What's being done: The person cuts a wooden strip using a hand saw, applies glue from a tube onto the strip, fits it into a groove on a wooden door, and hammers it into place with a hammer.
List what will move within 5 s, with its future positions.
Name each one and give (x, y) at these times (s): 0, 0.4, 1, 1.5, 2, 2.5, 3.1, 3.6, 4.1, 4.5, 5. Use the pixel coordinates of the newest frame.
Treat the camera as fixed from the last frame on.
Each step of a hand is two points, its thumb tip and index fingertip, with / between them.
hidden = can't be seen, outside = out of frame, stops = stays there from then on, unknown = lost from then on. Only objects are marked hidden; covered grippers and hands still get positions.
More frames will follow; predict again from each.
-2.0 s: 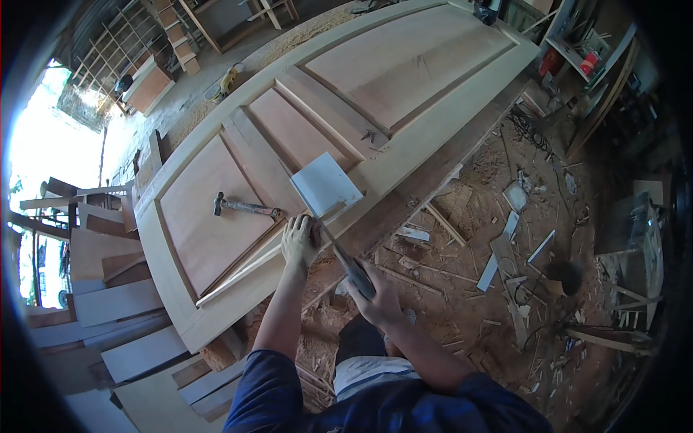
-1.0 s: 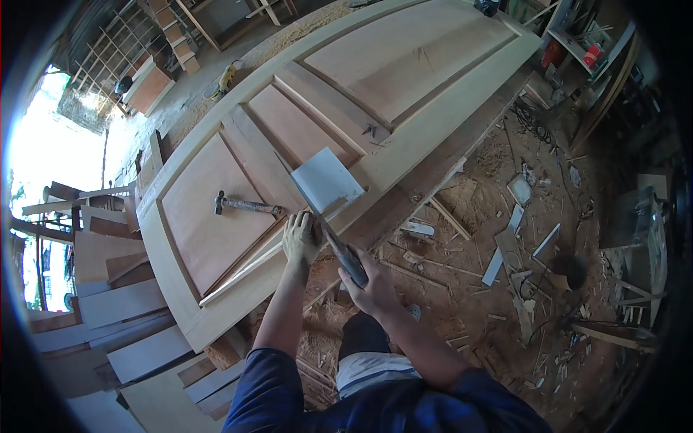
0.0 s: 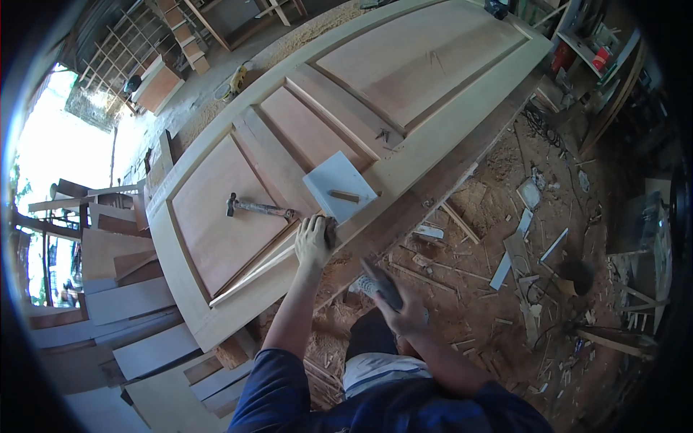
hand saw: (363, 263) (393, 265) (379, 152) (341, 121) (332, 93) (319, 107) (319, 107) (319, 107) (319, 107) (319, 107) (343, 108)
long thin wooden strip: (260, 271) (255, 273) (225, 269) (215, 243) (224, 207) (191, 180) (224, 241) (220, 254) (225, 275) (247, 247) (264, 244)
left hand: (329, 226)/(327, 222) (331, 229)/(324, 221) (287, 197)/(279, 193) (262, 139)/(255, 133) (292, 95)/(288, 97) (330, 103)/(327, 105) (330, 158)/(324, 156) (303, 171)/(294, 170) (292, 177)/(283, 182) (319, 190)/(316, 185) (330, 205)/(328, 201)
right hand: (373, 295)/(383, 268) (420, 306)/(425, 286) (407, 223)/(419, 198) (364, 169)/(366, 140) (346, 132)/(339, 118) (335, 87)/(330, 92) (325, 144)/(332, 149) (299, 154)/(302, 160) (290, 164)/(296, 164) (368, 177)/(377, 172) (402, 163)/(397, 150)

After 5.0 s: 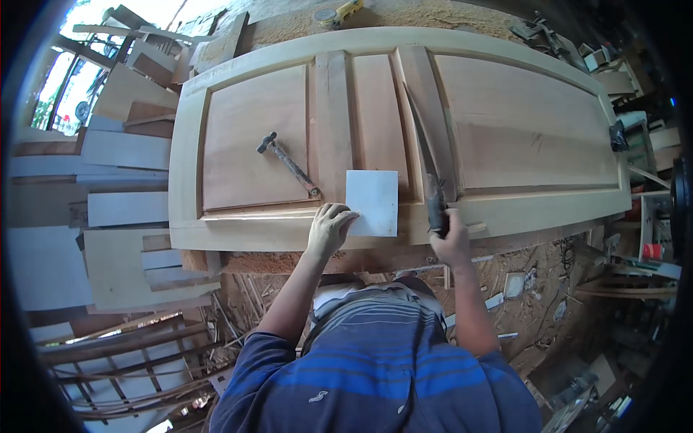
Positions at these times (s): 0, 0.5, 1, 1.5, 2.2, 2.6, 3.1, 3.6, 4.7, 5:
hand saw: (429, 168) (403, 237) (396, 239) (391, 239) (447, 153) (457, 160) stops
long thin wooden strip: (276, 216) (287, 217) (286, 212) (286, 209) (300, 249) (147, 195) (213, 166) (302, 117) (309, 111) (311, 110)
ball-peen hammer: (285, 159) (285, 159) (285, 159) (285, 159) (285, 159) (284, 160) (257, 162) stops
left hand: (354, 220)/(355, 215) (352, 221)/(356, 216) (356, 222)/(360, 216) (357, 219)/(360, 213) (407, 182)/(404, 171) (101, 137)/(97, 141) (178, 86)/(174, 90) (297, 114)/(295, 109) (311, 115)/(308, 112) (312, 118)/(311, 116)
right hand: (437, 233)/(442, 220) (417, 282)/(426, 282) (420, 286)/(424, 256) (422, 279)/(423, 252) (431, 214)/(446, 188) (303, 193)/(305, 173) (253, 179)/(253, 173) (308, 136)/(312, 131) (311, 126)/(316, 123) (313, 126)/(319, 124)

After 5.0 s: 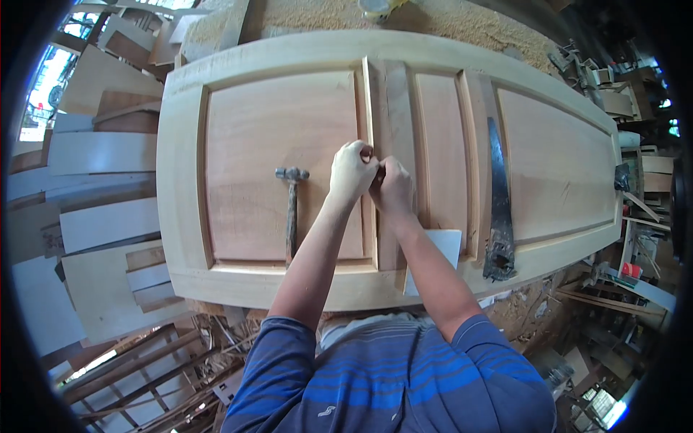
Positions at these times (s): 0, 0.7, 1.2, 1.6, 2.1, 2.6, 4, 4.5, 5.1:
hand saw: (500, 208) (500, 208) (500, 208) (500, 208) (500, 208) (500, 208) (494, 204) (507, 234) (413, 298)
long thin wooden strip: (370, 146) (372, 144) (372, 143) (370, 143) (371, 164) (371, 165) (334, 291) (336, 300) (354, 303)
white square board: (439, 255) (439, 255) (439, 255) (439, 255) (439, 255) (434, 260) (422, 261) stops
left hand: (372, 158)/(369, 153) (374, 129)/(370, 120) (374, 131)/(368, 119) (374, 129)/(368, 121) (378, 128)/(364, 123) (376, 128)/(360, 122) (359, 295)/(361, 283) (412, 299)/(417, 295) (409, 291)/(414, 291)
right hand: (373, 169)/(381, 168) (379, 110)/(384, 114) (362, 66)/(373, 69) (364, 65)/(373, 73) (439, 255)/(446, 249) (415, 273)/(429, 258) (493, 279)/(500, 263) (505, 298)/(508, 302) (449, 353)/(459, 345)

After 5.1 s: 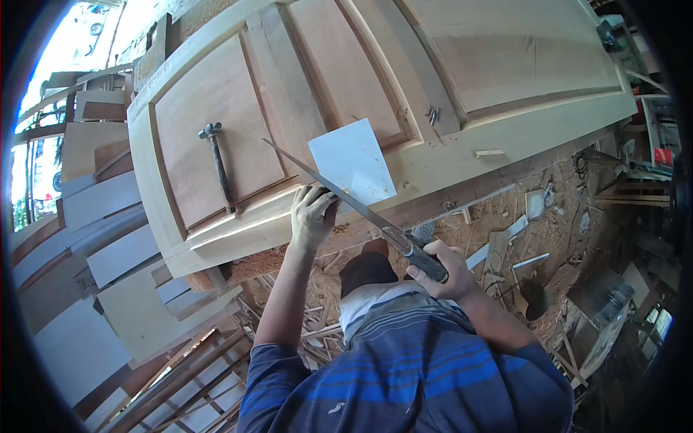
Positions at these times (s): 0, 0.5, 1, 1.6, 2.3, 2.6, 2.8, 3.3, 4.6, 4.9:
hand saw: (366, 213) (361, 211) (357, 210) (354, 203) (365, 210) (367, 208) (350, 197) (374, 209) (349, 191) (344, 187)
long thin wooden strip: (265, 221) (272, 208) (275, 200) (279, 200) (282, 199) (281, 198) (282, 201) (281, 202) (273, 197) (273, 198)
left hand: (336, 199)/(339, 196) (335, 201)/(340, 192) (332, 201)/(340, 192) (333, 199)/(341, 190) (335, 198)/(344, 189) (333, 198)/(343, 189) (335, 197)/(345, 189) (329, 188)/(335, 182) stops
right hand: (409, 271)/(422, 257) (412, 266)/(411, 221) (415, 260)/(409, 215) (409, 251)/(404, 207) (418, 260)/(417, 219) (416, 258)/(416, 218) (395, 240)/(394, 202) (427, 258)/(423, 220) (395, 240)/(395, 200) (384, 232)/(384, 194)

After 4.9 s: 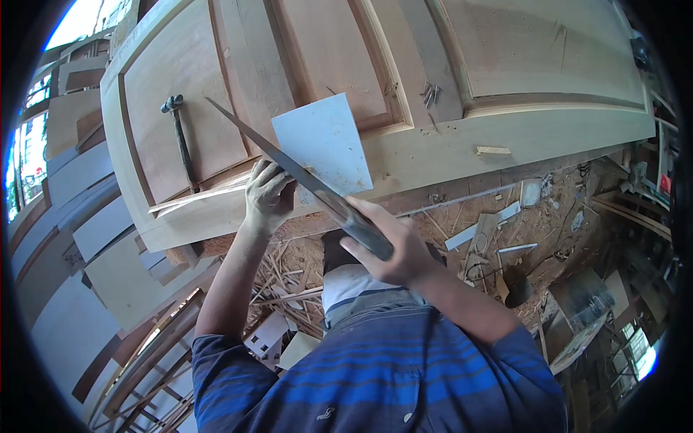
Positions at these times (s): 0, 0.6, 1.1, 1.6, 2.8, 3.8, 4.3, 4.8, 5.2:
hand saw: (307, 182) (351, 216) (479, 96) (463, 62) stops
long thin wooden strip: (227, 192) (221, 197) (190, 256) (52, 320) (212, 59) (228, 67) (224, 66) (229, 70) (229, 64)
left hand: (288, 177)/(297, 173) (294, 176)/(299, 172) (287, 239)/(281, 246) unknown
right hand: (348, 247)/(352, 199) (402, 287)/(408, 250) (480, 185)/(509, 158) (384, 140)/(426, 84) (209, 103)/(221, 97) (250, 138)/(261, 121) (242, 135)/(257, 117) (252, 153)/(264, 128) (255, 158)/(264, 139)

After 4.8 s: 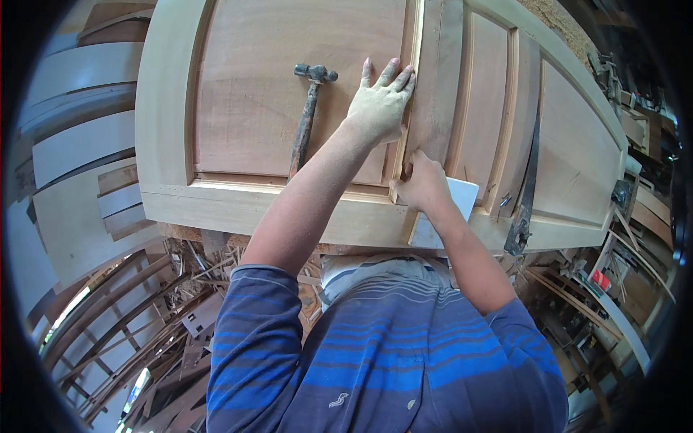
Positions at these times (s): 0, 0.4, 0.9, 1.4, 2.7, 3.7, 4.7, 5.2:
long thin wooden strip: (410, 97) (410, 90) (411, 83) (413, 87) (415, 96) (409, 102) (413, 87) (408, 107)
right hand: (396, 185)/(411, 168) (394, 189)/(409, 178) (394, 187)/(411, 176) (394, 185)/(410, 171) (487, 185)/(484, 181) (472, 179)/(474, 176) (404, 118)/(435, 75) (404, 120)/(432, 73)

